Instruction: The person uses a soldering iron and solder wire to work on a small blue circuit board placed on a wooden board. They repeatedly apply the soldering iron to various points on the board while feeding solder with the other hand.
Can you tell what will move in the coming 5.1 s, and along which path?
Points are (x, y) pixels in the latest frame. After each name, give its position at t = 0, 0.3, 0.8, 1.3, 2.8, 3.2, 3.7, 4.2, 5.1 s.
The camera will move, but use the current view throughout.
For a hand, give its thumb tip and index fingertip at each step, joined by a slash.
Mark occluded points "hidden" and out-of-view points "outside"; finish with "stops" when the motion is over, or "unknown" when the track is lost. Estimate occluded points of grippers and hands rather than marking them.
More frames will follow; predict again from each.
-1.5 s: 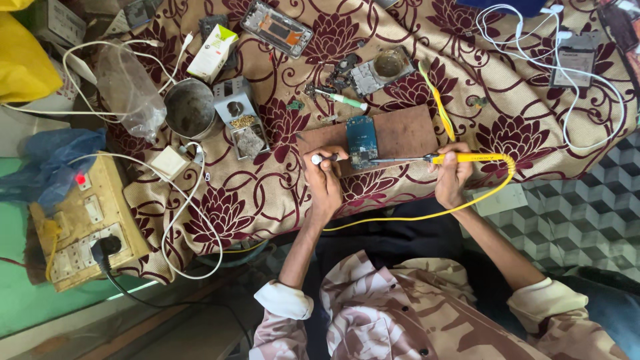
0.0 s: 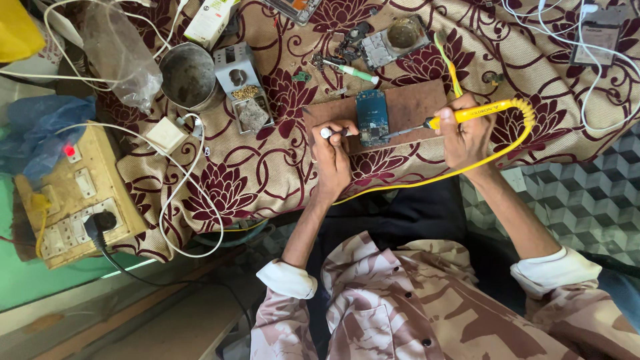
yellow soldering iron: (445, 120) (441, 122) (438, 116) (429, 129) (422, 111) (428, 109) (432, 116) (480, 94) (448, 23)
small white-capped screwdriver: (332, 133) (333, 134) (332, 136) (331, 136) (332, 121) (333, 115) (336, 108) (335, 114) (334, 115)
left hand: (335, 132)/(337, 129) (336, 133)/(338, 130) (335, 136)/(338, 133) (335, 136)/(337, 134) (335, 119)/(338, 117) (336, 116)/(337, 113) (337, 111)/(340, 107) (338, 115)/(341, 114) (336, 115)/(339, 114)
right hand: (443, 108)/(444, 117) (433, 115)/(436, 118) (426, 109)/(432, 120) (412, 138)/(417, 129) (405, 112)/(419, 118) (408, 108)/(419, 108) (414, 114)/(423, 120) (471, 88)/(475, 84) (432, 6)/(435, 21)

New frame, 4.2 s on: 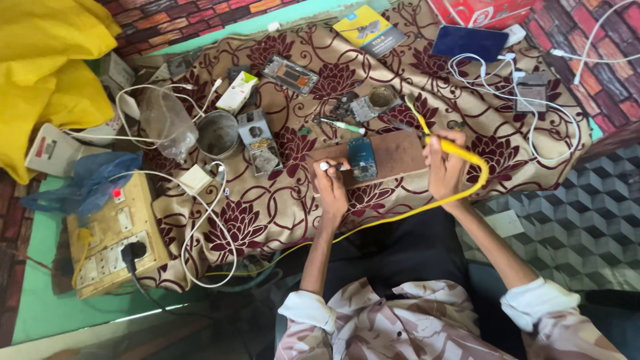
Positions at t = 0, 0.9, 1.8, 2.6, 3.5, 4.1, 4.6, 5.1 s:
yellow soldering iron: (442, 145) (410, 97) (430, 126) (438, 175) stops
small white-capped screwdriver: (330, 166) (329, 167) (328, 170) (327, 180) stops
left hand: (332, 166)/(335, 166) (330, 166)/(333, 166) (332, 169)/(333, 168) (331, 180)/(331, 178) stops
right hand: (434, 141)/(437, 138) (397, 87)/(401, 96) (427, 128)/(431, 120) (446, 170)/(441, 169) (441, 165)/(440, 170) (451, 170)/(440, 170) (442, 173)/(438, 175) (440, 167)/(440, 174)

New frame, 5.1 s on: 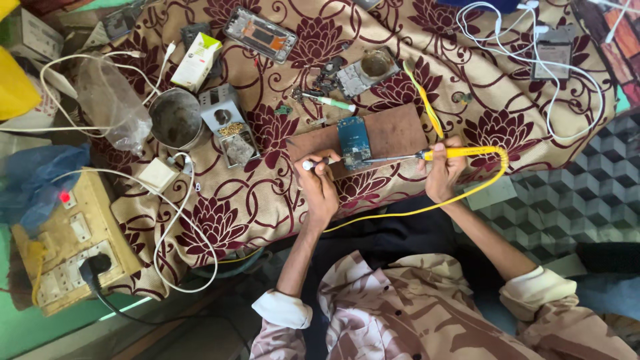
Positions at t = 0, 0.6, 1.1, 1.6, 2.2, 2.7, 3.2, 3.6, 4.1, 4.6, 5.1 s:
yellow soldering iron: (434, 154) (432, 150) (405, 154) (396, 150) (437, 151) (437, 149) (437, 149) (436, 148) (438, 150) (436, 154) (436, 157)
right hand: (438, 143)/(437, 150) (425, 143)/(435, 151) (385, 152)/(403, 157) (377, 154)/(391, 152) (440, 140)/(442, 148) (447, 139)/(441, 147) (447, 139)/(442, 146) (447, 139)/(441, 146) (447, 141)/(441, 148) (440, 146)/(438, 151) (442, 149)/(437, 153)

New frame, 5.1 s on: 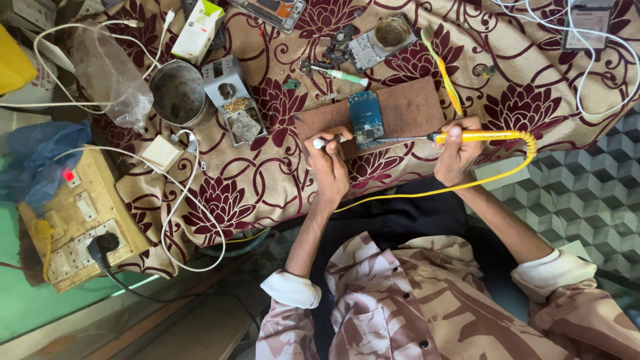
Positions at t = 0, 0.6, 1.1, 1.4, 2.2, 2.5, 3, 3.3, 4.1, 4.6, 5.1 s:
yellow soldering iron: (448, 137) (451, 138) (435, 141) (425, 138) (425, 115) (422, 118) (448, 125) (455, 114) (454, 119) (455, 123) (450, 120)
right hand: (455, 128)/(450, 132) (449, 129)/(450, 133) (420, 134)/(435, 141) (403, 128)/(422, 139) (401, 113)/(419, 123) (402, 110)/(417, 128) (442, 109)/(447, 121) (466, 102)/(459, 109) (463, 106)/(460, 113) (467, 109)/(461, 115) (454, 110)/(454, 113)

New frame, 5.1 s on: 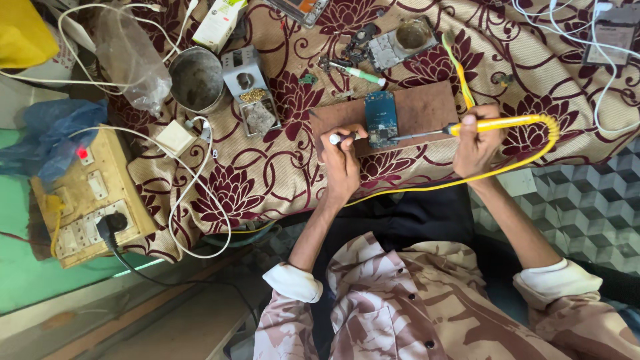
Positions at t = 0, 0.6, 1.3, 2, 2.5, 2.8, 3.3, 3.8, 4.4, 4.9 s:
yellow soldering iron: (464, 127) (445, 133) (429, 138) (461, 118) (471, 38) (457, 28) (462, 13) (471, 110) (456, 136) (458, 135)
right hand: (469, 117)/(468, 120) (431, 125)/(439, 123) (412, 126)/(422, 127) (455, 109)/(459, 111) (466, 29)/(469, 32) (450, 18)/(451, 24) (445, 7)/(450, 12) (481, 110)/(472, 101) (467, 124)/(456, 125) (469, 124)/(459, 126)

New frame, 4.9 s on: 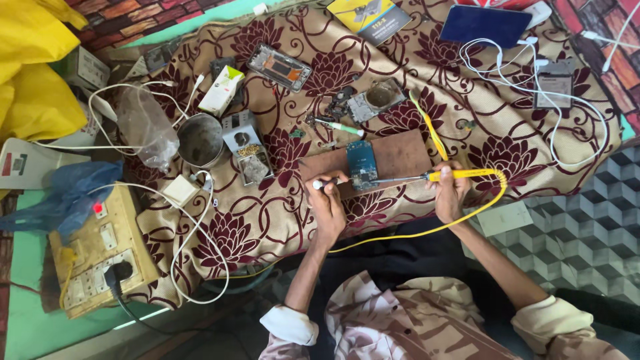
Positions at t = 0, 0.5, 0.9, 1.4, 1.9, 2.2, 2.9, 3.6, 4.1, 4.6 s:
yellow soldering iron: (438, 176) (438, 167) (423, 145) (409, 146) (401, 140) (397, 140) (392, 136) (452, 176) (448, 191) (431, 199)
small white-capped screwdriver: (324, 183) (326, 179) (327, 175) (324, 171) (320, 166) (320, 167) (323, 171) (331, 177) (329, 179) (323, 183)
left hand: (328, 183)/(328, 180) (330, 177)/(331, 174) (332, 174)/(332, 171) (330, 168)/(329, 166) (324, 168)/(323, 164) (323, 168)/(323, 164) (327, 170)/(328, 166) (333, 175)/(334, 172) (333, 181)/(332, 176) (328, 184)/(326, 180)
right hand: (446, 166)/(438, 168) (438, 157)/(436, 164) (414, 144)/(421, 151) (394, 149)/(406, 150) (383, 145)/(400, 150) (381, 143)/(397, 148) (376, 136)/(386, 138) (467, 162)/(454, 173) (457, 183)/(449, 189) (438, 190)/(431, 194)

